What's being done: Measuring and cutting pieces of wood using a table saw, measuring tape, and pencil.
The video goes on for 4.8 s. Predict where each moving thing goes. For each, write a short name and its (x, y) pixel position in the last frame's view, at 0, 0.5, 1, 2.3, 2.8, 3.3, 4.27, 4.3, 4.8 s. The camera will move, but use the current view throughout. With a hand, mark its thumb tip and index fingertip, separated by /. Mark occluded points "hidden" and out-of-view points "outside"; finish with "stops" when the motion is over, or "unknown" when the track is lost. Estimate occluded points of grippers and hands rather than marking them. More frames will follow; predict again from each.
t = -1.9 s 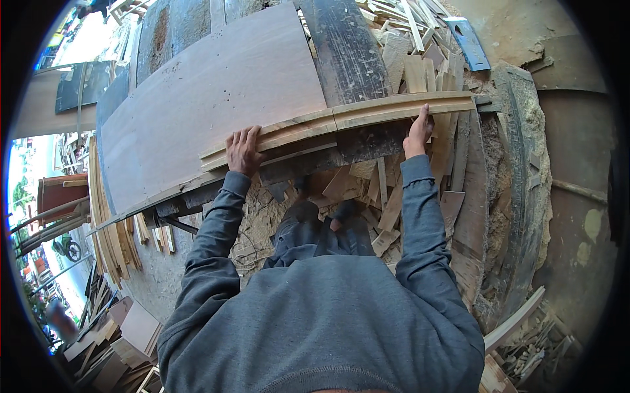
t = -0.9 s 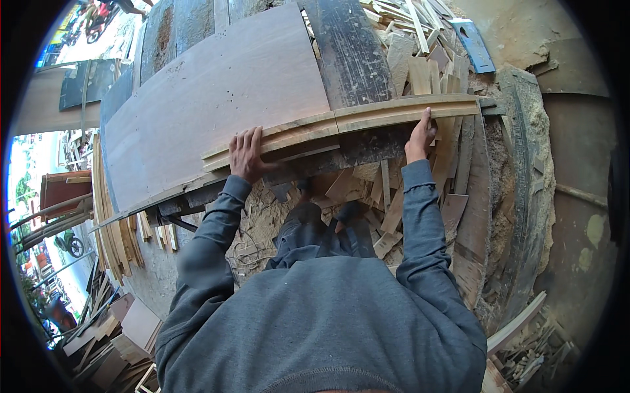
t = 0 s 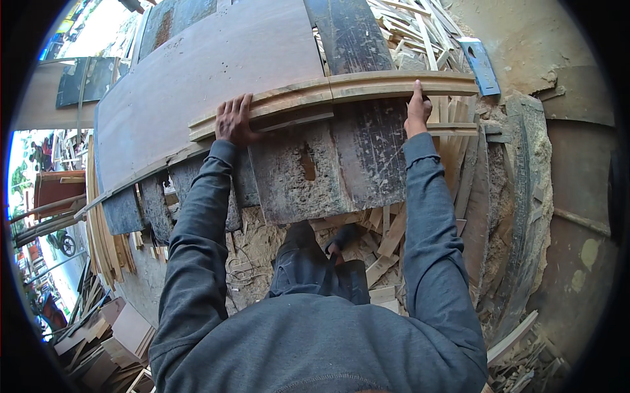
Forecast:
long wooden block: (261, 105) (260, 104) (260, 93) (265, 100) (278, 204) (275, 283) (279, 292) (278, 294) (277, 279)
short grooved wood offcut: (404, 84) (403, 83) (402, 73) (446, 181) (421, 267) (450, 157) hidden hidden hidden
plywood saw sled: (207, 81) (208, 84) (207, 72) (200, 88) (206, 129) stops
left hand: (266, 130)/(250, 93) (268, 131)/(251, 90) (266, 118)/(248, 80) (260, 106)/(247, 93) (285, 215)/(259, 206) (272, 285)/(264, 292) (269, 291)/(283, 287) (269, 295)/(284, 291) (253, 316)/(259, 310)
right hand: (418, 81)/(415, 93) (419, 80)/(414, 89) (428, 70)/(421, 72) (475, 203)/(461, 196) (444, 276)/(439, 266) (450, 180)/(443, 177) (278, 304)/(278, 293) (277, 306)/(275, 296) (273, 276)/(272, 277)

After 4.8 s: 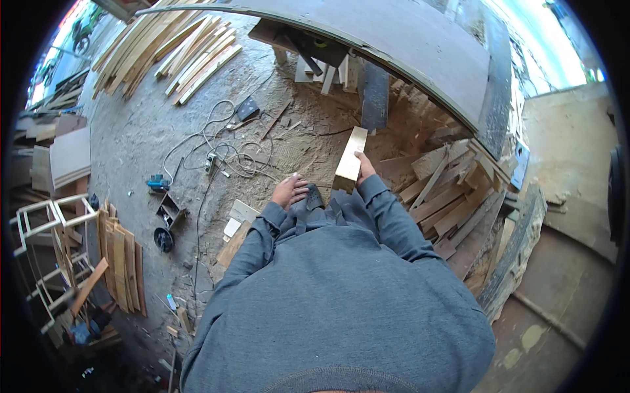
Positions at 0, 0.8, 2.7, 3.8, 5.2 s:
long wooden block: (350, 158) (342, 133) (212, 40) (216, 65) (220, 87)
green tape measure: (320, 42) hidden (213, 10) (257, 58) (305, 57)
left hand: (297, 175)/(301, 177) (265, 165)/(275, 175) (183, 39)/(227, 30) (168, 71)/(192, 71) (159, 96)/(172, 97)
right hand: (354, 152)/(346, 154) (343, 130)/(344, 133) (237, 29)/(221, 16) (267, 76)/(259, 60) (310, 72)/(306, 54)

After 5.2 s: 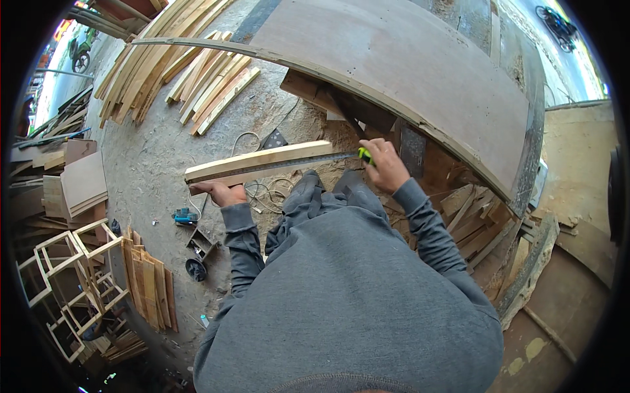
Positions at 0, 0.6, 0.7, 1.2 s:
long wooden block: (260, 163) (287, 205) (289, 209) (318, 189)
green tape measure: (366, 155) (386, 126) (382, 122) (381, 122)
left hand: (192, 187)/(204, 173) (227, 232)/(233, 214) (230, 234)/(237, 217) (258, 195)/(278, 182)
right hand: (368, 164)/(363, 141) (377, 127)/(387, 120) (375, 124)/(388, 113) (377, 158)/(387, 146)

